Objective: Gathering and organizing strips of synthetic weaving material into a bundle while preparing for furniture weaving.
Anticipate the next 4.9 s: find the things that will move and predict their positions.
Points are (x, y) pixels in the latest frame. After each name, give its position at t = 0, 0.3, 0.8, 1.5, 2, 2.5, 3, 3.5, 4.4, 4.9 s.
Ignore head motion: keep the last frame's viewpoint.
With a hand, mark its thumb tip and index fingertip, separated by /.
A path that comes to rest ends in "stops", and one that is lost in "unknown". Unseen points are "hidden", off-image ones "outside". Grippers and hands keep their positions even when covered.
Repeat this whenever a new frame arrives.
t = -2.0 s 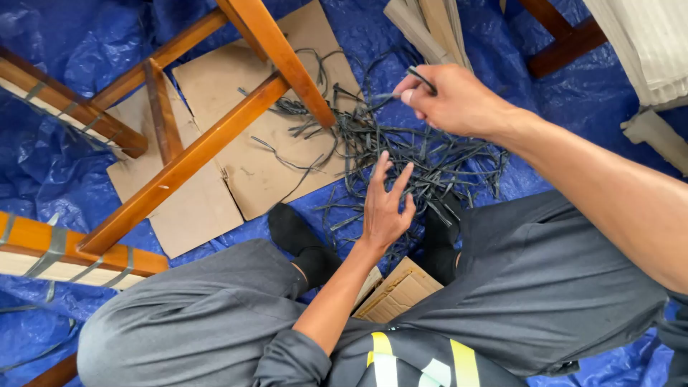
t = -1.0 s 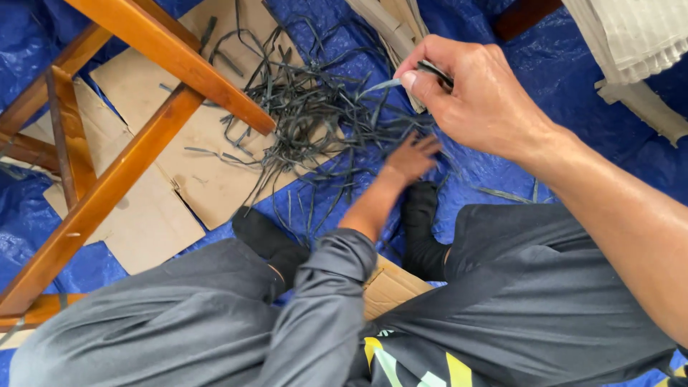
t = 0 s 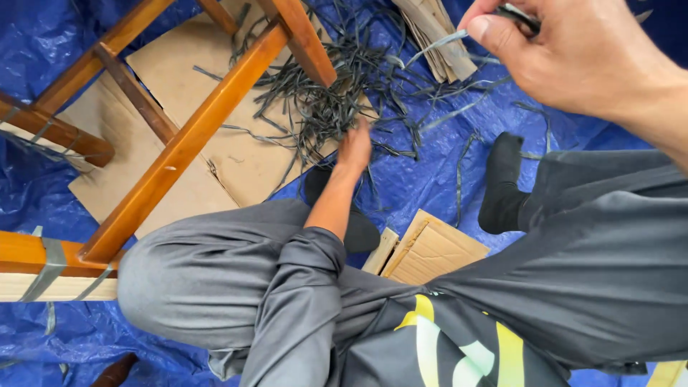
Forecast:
bundle of grey plastic strips: (500, 22) (455, 84) (455, 186) (444, 173) (533, 141) (558, 130) (400, 96) (386, 22) outside (359, 21)
tangled pile of grey plastic strips: (331, 97) (333, 96) (333, 96) (333, 96) (333, 96) (333, 96) (357, 98) (374, 108) (373, 93) (355, 106)
left hand: (365, 137)/(366, 127) (390, 176)/(376, 179) (401, 219)/(391, 218) (396, 206)/(392, 215) (365, 109)/(373, 119) (315, 148)/(321, 148) (364, 133)/(343, 119) (354, 141)/(349, 137) (367, 77)/(365, 69) (379, 80)/(374, 73)
right hand: (475, 28)/(479, 28) (457, 86)/(463, 80) (448, 195)/(458, 193) (447, 180)/(451, 173) (527, 147)/(543, 145) (551, 141)/(568, 140) (395, 101)/(402, 102) (364, 35)/(395, 28) outside/(389, 1) (358, 20)/(346, 47)

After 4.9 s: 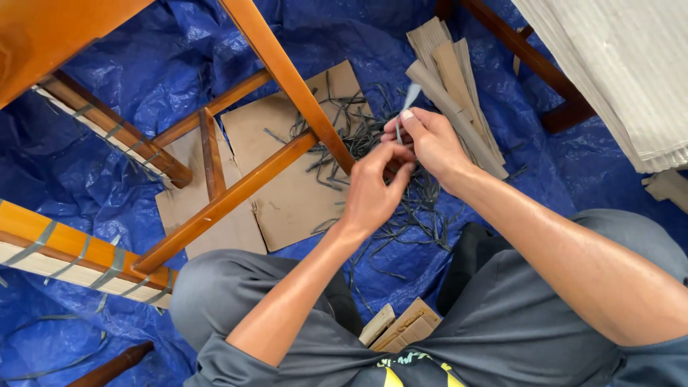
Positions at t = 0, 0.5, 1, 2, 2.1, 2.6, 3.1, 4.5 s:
bundle of grey plastic strips: (405, 113) (383, 115) (362, 134) (343, 162) (336, 167) (312, 182) (341, 155) (317, 158)
left hand: (409, 165)/(407, 158) (390, 183)/(388, 176) (363, 146)/(356, 131) (350, 171)/(343, 166) (340, 174)/(335, 172) (305, 194)/(307, 191) (335, 175)/(338, 177) (337, 200)/(331, 193)
right hand: (405, 113)/(390, 129) (381, 107)/(376, 130) (364, 127)/(363, 144) (346, 138)/(353, 177) (338, 151)/(345, 186) (315, 164)/(326, 184) (340, 142)/(340, 166) (310, 166)/(318, 178)

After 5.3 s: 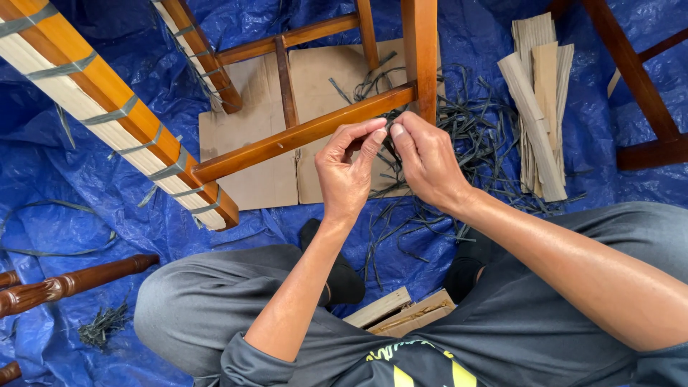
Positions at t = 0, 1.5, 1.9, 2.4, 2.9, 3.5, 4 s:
bundle of grey plastic strips: (392, 134) (386, 127) (422, 100) (405, 114) (415, 110) (433, 106) (396, 151)
left hand: (383, 135)/(381, 122) (367, 116)/(370, 113) (374, 198)/(373, 195) (402, 180)/(402, 175) (382, 144)/(379, 142) (365, 220)/(360, 208) (398, 184)/(397, 171)
right hand: (396, 129)/(396, 138) (389, 142)/(390, 156) (425, 113)/(426, 132) (412, 127)/(413, 131) (417, 126)/(419, 143) (426, 115)/(431, 119) (408, 154)/(401, 147)

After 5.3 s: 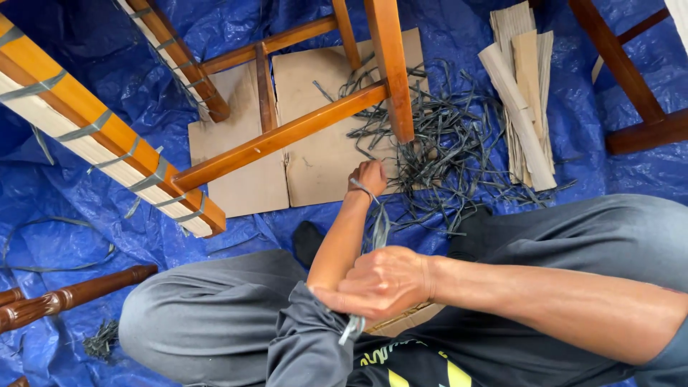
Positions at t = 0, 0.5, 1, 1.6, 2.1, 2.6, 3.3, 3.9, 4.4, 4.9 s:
bundle of grey plastic strips: (371, 263) (367, 274) (335, 337) (406, 95) (417, 79) (394, 93) (408, 80) (401, 102) (442, 60) (437, 63)
left hand: (382, 170)/(380, 169) (363, 178)/(364, 178) (361, 189)/(357, 187) (355, 195)/(351, 193) (373, 146)/(366, 137) (366, 106)/(357, 92) (367, 93)/(370, 80) (316, 64)/(319, 57) (371, 102)/(363, 103) (382, 97)/(382, 88)
right hand: (357, 308)/(319, 288) (346, 354)/(302, 343) (337, 344)/(311, 320) (406, 110)/(405, 105) (398, 89)/(395, 122) (381, 109)/(383, 125) (386, 95)/(382, 119) (382, 116)/(378, 138) (409, 61)/(397, 62) (405, 67)/(403, 81)

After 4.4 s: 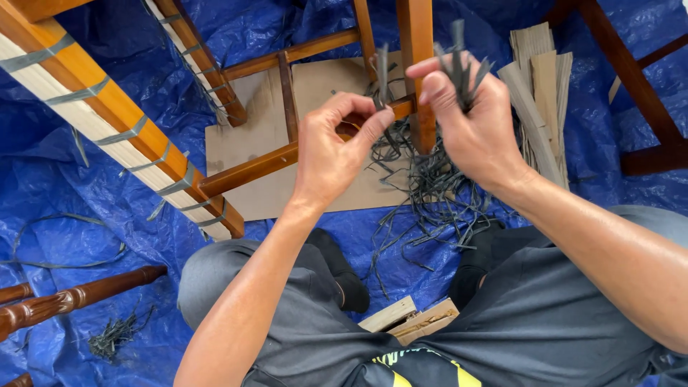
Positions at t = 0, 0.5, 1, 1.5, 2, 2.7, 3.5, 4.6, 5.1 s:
bundle of grey plastic strips: (460, 77) (455, 80) (488, 58) (601, 53) (639, 73) (524, 179) (538, 193) (464, 110) (428, 111)
tangled pile of grey plastic strips: (432, 174) (432, 174) (432, 174) (443, 156) (413, 146) (404, 135) (404, 135) (383, 166) (393, 171)
left hand: (390, 115)/(381, 115) (401, 111)/(401, 102) (407, 113)/(406, 116) (484, 222)/(486, 192) (394, 181)/(390, 169) (484, 146)/(484, 140) (523, 191)/(512, 146) (362, 188)/(358, 191) (371, 197)/(376, 197)
right hand: (428, 78)/(416, 78) (424, 83)/(421, 96) (456, 63)/(454, 79) (533, 46)/(558, 61) (577, 60)/(602, 73) (540, 177)/(540, 163) (475, 220)/(468, 211) (455, 120)/(461, 125) (412, 123)/(423, 151)

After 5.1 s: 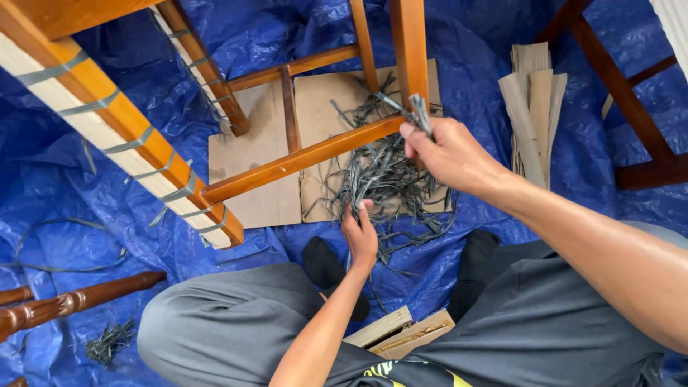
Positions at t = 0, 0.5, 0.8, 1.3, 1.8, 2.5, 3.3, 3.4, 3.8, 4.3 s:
bundle of grey plastic strips: (419, 118) (378, 175) (378, 160) (388, 113) (386, 112) (391, 110) (392, 110) (394, 108) (393, 111) (397, 115)
left hand: (363, 203)/(368, 203) (378, 214)/(389, 222) (375, 219)/(368, 191) (377, 117)/(382, 120) (371, 97)/(375, 104) (357, 97)/(359, 105) (345, 89)/(349, 85) (346, 88)/(350, 84) (367, 100)/(368, 93) (377, 111)/(375, 114)
right hand: (404, 130)/(414, 158) (362, 194)/(362, 191) (367, 173)/(363, 183) (378, 132)/(377, 152) (387, 129)/(380, 150) (388, 123)/(375, 141) (395, 117)/(371, 118) (400, 116)/(374, 117) (393, 124)/(372, 141) (386, 125)/(378, 129)

